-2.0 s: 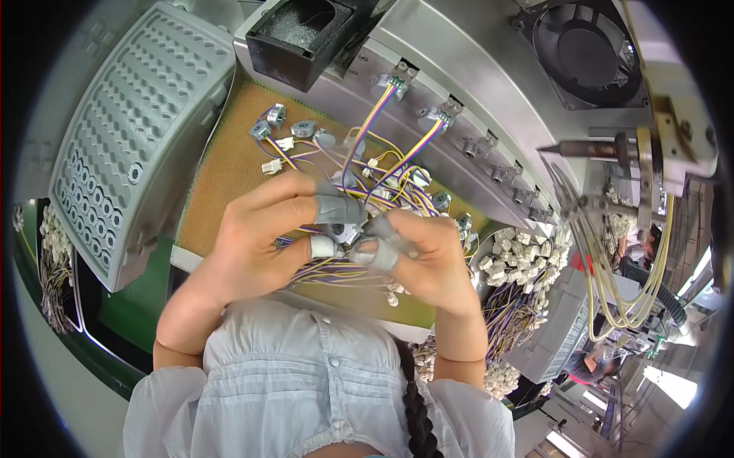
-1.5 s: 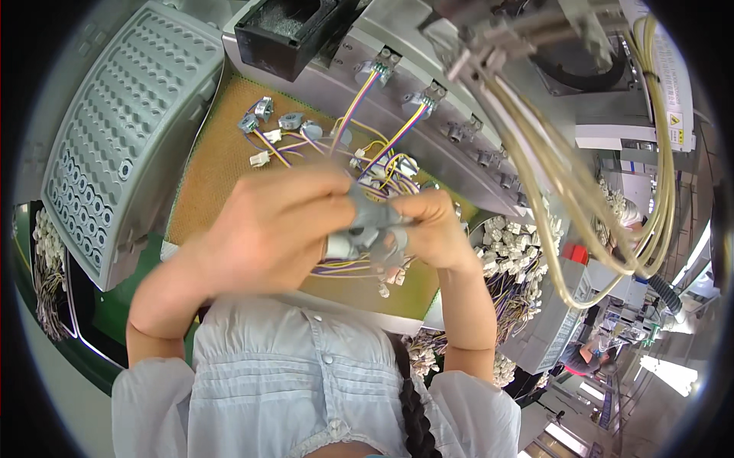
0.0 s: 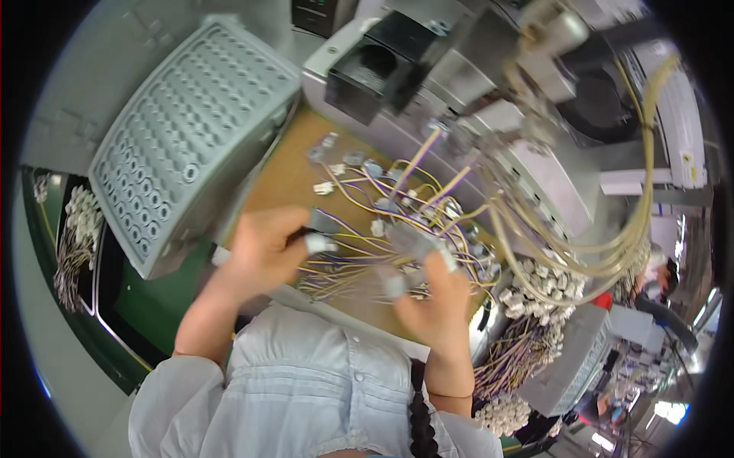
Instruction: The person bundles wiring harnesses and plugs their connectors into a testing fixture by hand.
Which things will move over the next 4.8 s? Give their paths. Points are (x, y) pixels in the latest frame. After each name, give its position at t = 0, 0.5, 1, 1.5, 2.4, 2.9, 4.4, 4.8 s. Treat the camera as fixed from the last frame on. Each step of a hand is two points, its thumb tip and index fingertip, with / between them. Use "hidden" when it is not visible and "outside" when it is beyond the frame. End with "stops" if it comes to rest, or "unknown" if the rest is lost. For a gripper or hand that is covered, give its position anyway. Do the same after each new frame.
purple and yellow wire harness: hidden (415, 245) (431, 271) (441, 280) (445, 278) (502, 253) hidden (502, 242)
small metal potentiometer: hidden hidden (318, 232) (389, 267) (424, 260) (497, 235) hidden hidden
small metal potentiometer: hidden hidden hidden hidden hidden hidden (106, 170) (377, 235)
left hand: (317, 245)/(318, 231) (162, 189)/(162, 166) (325, 234)/(340, 196) (376, 265)/(402, 243) (352, 226)/(366, 196) (317, 228)/(329, 221) (104, 178)/(99, 159) (362, 251)/(375, 212)
right hand: (396, 268)/(409, 238) (400, 249)/(405, 226) (410, 263)/(407, 253) (413, 286)/(415, 283) (445, 269)/(429, 254) (522, 235)/(496, 226) (392, 270)/(395, 254) (400, 252)/(406, 251)

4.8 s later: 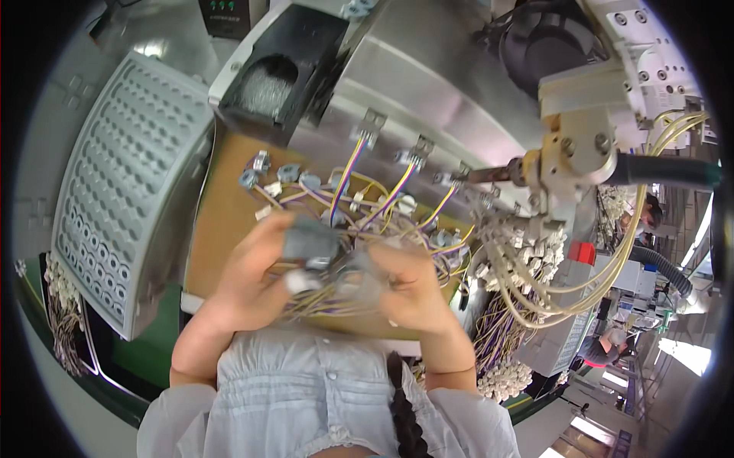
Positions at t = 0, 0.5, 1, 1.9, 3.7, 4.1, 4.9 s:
purple and yellow wire harness: (367, 286) (376, 302) (397, 295) (450, 277) (471, 242) stops
small metal potentiometer: (317, 263) (344, 285) (386, 267) hidden hidden hidden hidden
left hand: (306, 282)/(309, 240) (321, 284)/(339, 259) (348, 259)/(371, 246) (348, 265)/(373, 240) unknown
right hand: (342, 278)/(351, 272) (364, 299)/(372, 292) (381, 283)/(373, 271) (497, 263)/(479, 242) (523, 238)/(536, 232) (515, 244)/(538, 233) (336, 291)/(337, 274)

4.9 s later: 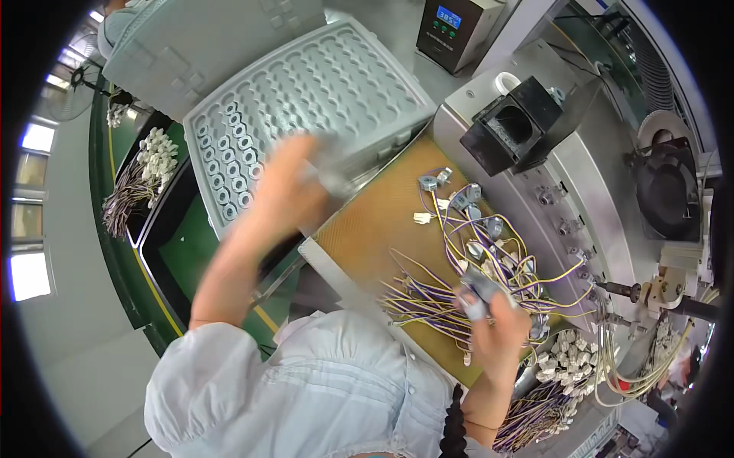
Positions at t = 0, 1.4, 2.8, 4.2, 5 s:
purple and yellow wire harness: (476, 315) (493, 327) (549, 331) hidden hidden
purple and yellow wire harness: hidden hidden hidden (474, 251) (485, 275)
small metal potentiometer: (325, 169) (475, 303) (580, 313) hidden hidden
small metal potentiometer: hidden hidden hidden (172, 137) (431, 222)
left hand: (313, 187)/(321, 153) (459, 301)/(486, 286) (404, 223)/(416, 214) (163, 144)/(171, 129) (409, 238)/(423, 188)
right hand: (460, 297)/(468, 283) (483, 321)/(486, 318) (589, 325)/(578, 307) (447, 254)/(449, 244) (453, 252)/(458, 248)

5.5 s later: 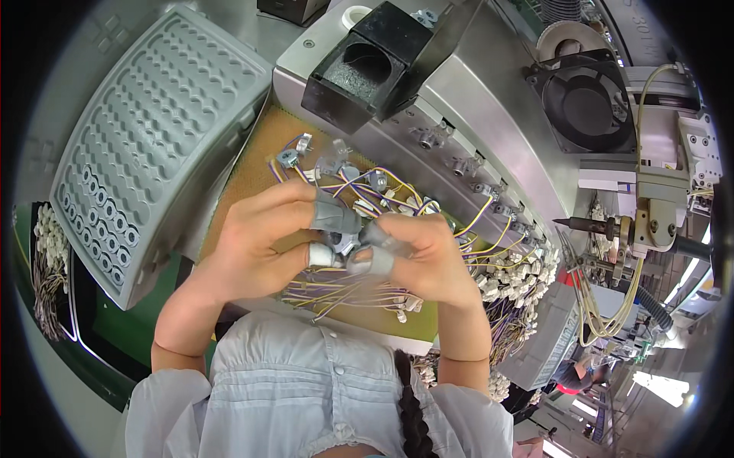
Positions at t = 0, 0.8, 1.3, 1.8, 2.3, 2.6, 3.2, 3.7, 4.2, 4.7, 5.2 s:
purple and yellow wire harness: (378, 273) (394, 238) (390, 179) stops
purple and yellow wire harness: hidden hidden hidden (421, 284) (384, 272) (390, 292) (410, 291) (392, 288) (395, 289) (422, 272) (423, 238)
small metal potentiometer: (342, 242) (414, 192) (428, 137) stops
small metal potentiometer: hidden hidden hidden hidden (266, 200) (358, 257) (352, 256) (365, 270) (372, 278) (431, 231) (443, 202)
left hand: (311, 240)/(336, 220) (243, 200)/(265, 180) (295, 240)/(301, 231) (85, 192)/(81, 168) (245, 216)/(245, 168) (343, 274)/(355, 230) (351, 273)/(354, 236) (350, 281)/(361, 248) (339, 270)/(360, 253) (358, 253)/(368, 230) (342, 278)/(348, 264)
right hand: (357, 254)/(361, 250) (418, 200)/(387, 194) (407, 198)/(400, 168) (412, 247)/(403, 236) (359, 256)/(361, 249) (369, 281)/(375, 274) (397, 288)/(395, 280) (377, 290)/(378, 278) (378, 287)/(380, 287) (414, 246)/(410, 230) (452, 206)/(415, 197)

